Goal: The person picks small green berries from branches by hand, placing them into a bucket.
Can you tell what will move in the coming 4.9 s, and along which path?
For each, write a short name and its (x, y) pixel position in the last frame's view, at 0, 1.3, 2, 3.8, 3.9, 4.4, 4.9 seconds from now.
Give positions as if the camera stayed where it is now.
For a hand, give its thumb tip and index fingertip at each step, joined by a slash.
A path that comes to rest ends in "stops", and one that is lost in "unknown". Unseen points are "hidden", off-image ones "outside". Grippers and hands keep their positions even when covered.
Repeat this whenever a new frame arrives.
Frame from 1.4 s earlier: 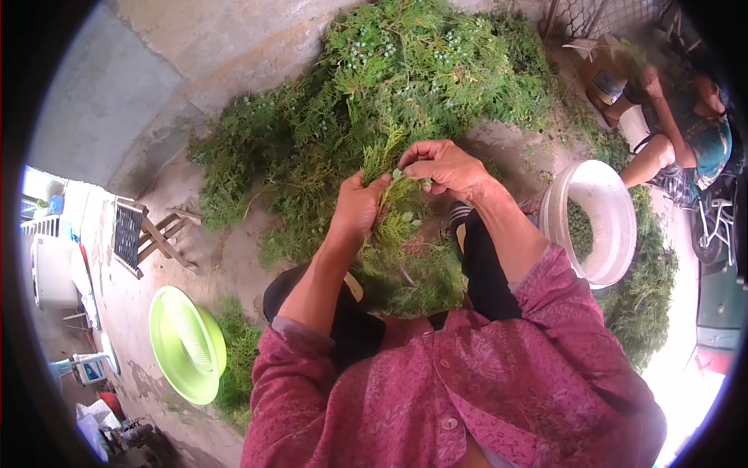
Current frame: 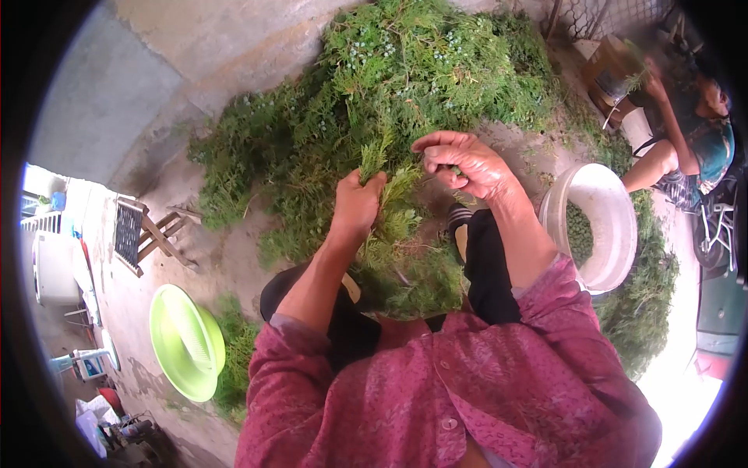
leafy cypress branch: (392, 208) (387, 233) (389, 238) (375, 217) (364, 208) (348, 198) (361, 217)
handful of small green berries: (456, 172) (437, 215) hidden hidden hidden hidden hidden
left hand: (383, 173)/(384, 169) (397, 220)/(405, 210) (401, 221)/(409, 214) (373, 188)/(387, 179) (362, 181)/(378, 172) (336, 145)/(347, 149) (363, 153)/(376, 160)
right hand: (430, 155)/(419, 149) (414, 189)/(404, 190) (423, 186)/(415, 185) (634, 183)/(638, 177) (623, 196)/(630, 193) (378, 216)/(367, 177) (368, 166)/(363, 162)

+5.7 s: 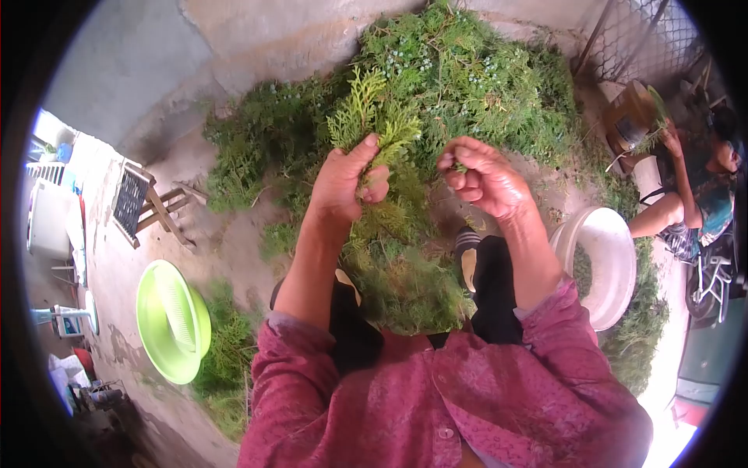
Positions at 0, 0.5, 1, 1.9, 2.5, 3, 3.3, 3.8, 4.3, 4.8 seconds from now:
leafy cypress branch: (380, 175) (392, 181) (343, 192) (384, 189) (362, 171) (380, 170) (391, 166) (418, 177) (377, 147) (413, 140)
handful of small green berries: (458, 167) hidden hidden hidden hidden hidden hidden hidden (452, 137) hidden
left hand: (370, 131)/(383, 147) (384, 143)/(387, 149) (290, 135)/(313, 137) (358, 141)/(336, 131) (375, 153)/(376, 149) (398, 166)/(398, 162) (403, 173)/(402, 170) (409, 195)/(402, 195) (385, 176)/(388, 179) (398, 171)/(406, 190)
right hand: (464, 144)/(454, 149) (434, 166)/(436, 170) (414, 203)/(409, 190) (383, 204)/(393, 207) (399, 167)/(402, 170) (397, 165)/(405, 166) (402, 169)/(409, 175) (428, 186)/(426, 182) (460, 126)/(452, 123) (458, 108)/(443, 107)

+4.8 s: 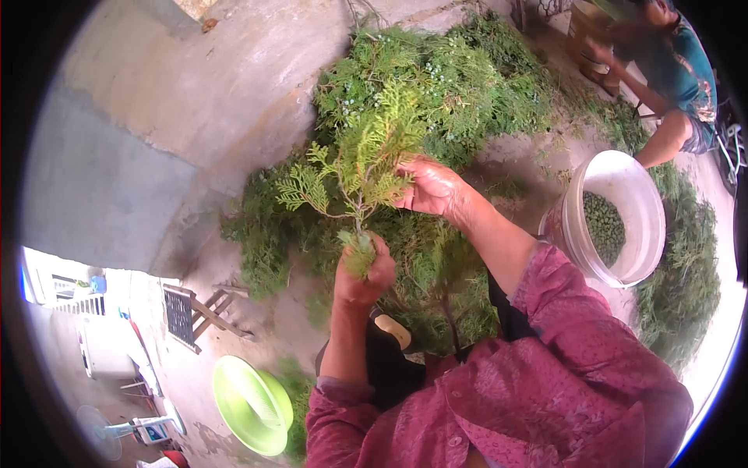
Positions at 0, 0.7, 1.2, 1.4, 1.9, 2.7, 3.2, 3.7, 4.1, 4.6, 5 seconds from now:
leafy cypress branch: (362, 205) (363, 212) (356, 228) (354, 231) (357, 242) (332, 258) (343, 245) (347, 236) (359, 230) (355, 232) (345, 245)
handful of small green berries: hidden hidden (413, 175) (405, 198) (402, 219) (429, 198) (401, 226) (396, 198) (383, 217) (382, 221) (398, 228)
left hand: (361, 238)/(375, 249) (360, 243)/(378, 252) (362, 233)/(372, 237) (361, 233)/(370, 237) (365, 231)/(368, 236) (341, 251)/(341, 254) (361, 242)/(360, 243) (369, 235)/(362, 225) (386, 231)/(379, 217) (371, 226)/(373, 226) (357, 228)/(354, 233)
right hand: (389, 155)/(379, 159) (403, 156)/(409, 156) (403, 156)/(400, 162) (383, 184)/(385, 191) (372, 214)/(375, 214) (415, 183)/(417, 196) (370, 221)/(372, 221) (391, 161)/(380, 187) (384, 172)/(363, 209) (383, 181)/(366, 207) (384, 218)/(383, 211)

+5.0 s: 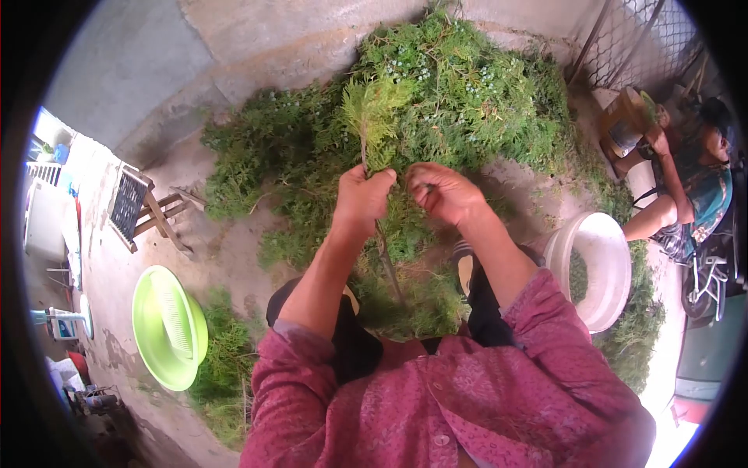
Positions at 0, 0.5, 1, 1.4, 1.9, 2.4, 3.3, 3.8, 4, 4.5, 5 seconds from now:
leafy cypress branch: (372, 181) (341, 184) (348, 196) (364, 171) (457, 126) (439, 138) (387, 142) (390, 132) (392, 124) (422, 139) (401, 154)
handful of small green berries: hidden hidden hidden hidden hidden hidden hidden (460, 145) (442, 161) hidden hidden
left hand: (392, 170)/(386, 174) (355, 155)/(353, 155) (319, 137)/(324, 140) (304, 125)/(316, 121) (434, 210)/(431, 211) (450, 201)/(447, 201) (413, 181)/(409, 184) (418, 195)/(411, 193) (421, 199)/(415, 196) (431, 205)/(425, 203) (344, 130)/(367, 143)
right hand: (421, 172)/(420, 166) (603, 255)/(617, 243) (403, 231)/(402, 215) (388, 211)/(383, 220) (457, 128)/(439, 134) (440, 136)/(423, 149) (427, 173)/(424, 164) (460, 136)/(453, 133) (438, 143)/(428, 146) (416, 165)/(418, 171) (396, 204)/(401, 206)

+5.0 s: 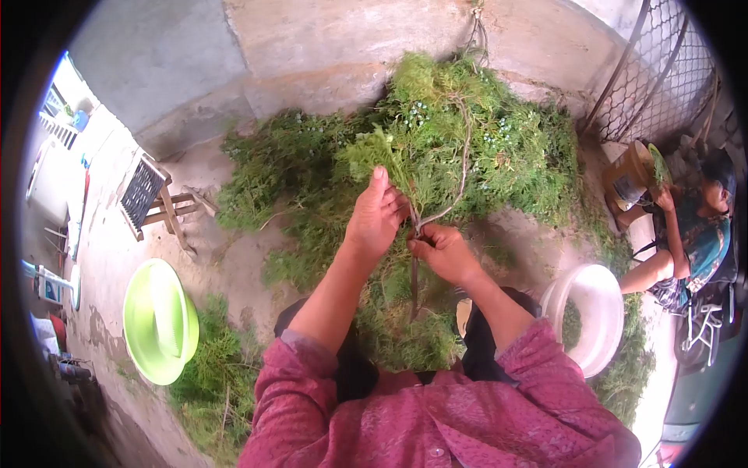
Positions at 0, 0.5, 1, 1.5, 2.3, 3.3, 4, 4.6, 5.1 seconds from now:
leafy cypress branch: (423, 199) (397, 178) (419, 190) (426, 204) (418, 205) (417, 200) (415, 203) (411, 206) (412, 217)
left hand: (377, 170)/(394, 184) (379, 168)/(375, 154) (415, 200)/(414, 182) (412, 200)/(415, 192) (406, 199)/(408, 195) (406, 197)/(410, 191) (410, 195)/(411, 187) (408, 195)/(409, 185) (405, 207)/(404, 195)
right hand: (413, 244)/(416, 245) (402, 270)/(400, 264) (455, 184)/(447, 186) (459, 194)/(461, 195) (448, 189)/(444, 191) (428, 206)/(425, 201) (456, 188)/(452, 185) (441, 197)/(440, 187) (453, 191)/(452, 188)

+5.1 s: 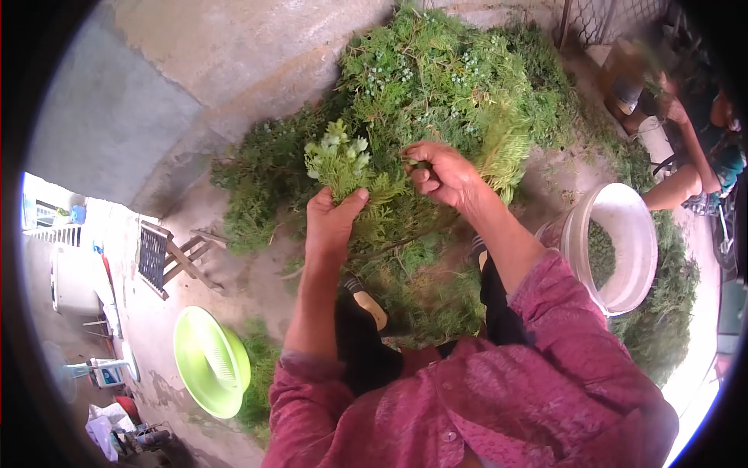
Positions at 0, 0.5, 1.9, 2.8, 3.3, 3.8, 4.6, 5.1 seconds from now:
leafy cypress branch: (374, 199) (400, 180) (364, 176) (375, 187) (384, 192) (392, 201) stops
handful of small green berries: (421, 167) (574, 186) hidden hidden hidden hidden hidden hidden
left hand: (362, 192)/(359, 179) (369, 179)/(340, 170) (351, 173)/(360, 171) (378, 193)/(380, 176) (374, 187)/(380, 178) (375, 192)/(378, 188) (377, 191)/(374, 183) (392, 202)/(384, 183)
right hand: (413, 155)/(411, 151) (580, 169)/(577, 169) (380, 204)/(376, 189) (392, 203)/(387, 193) (397, 211)/(386, 193) (413, 168)/(412, 161) (403, 185)/(400, 170) (402, 189)/(404, 181)

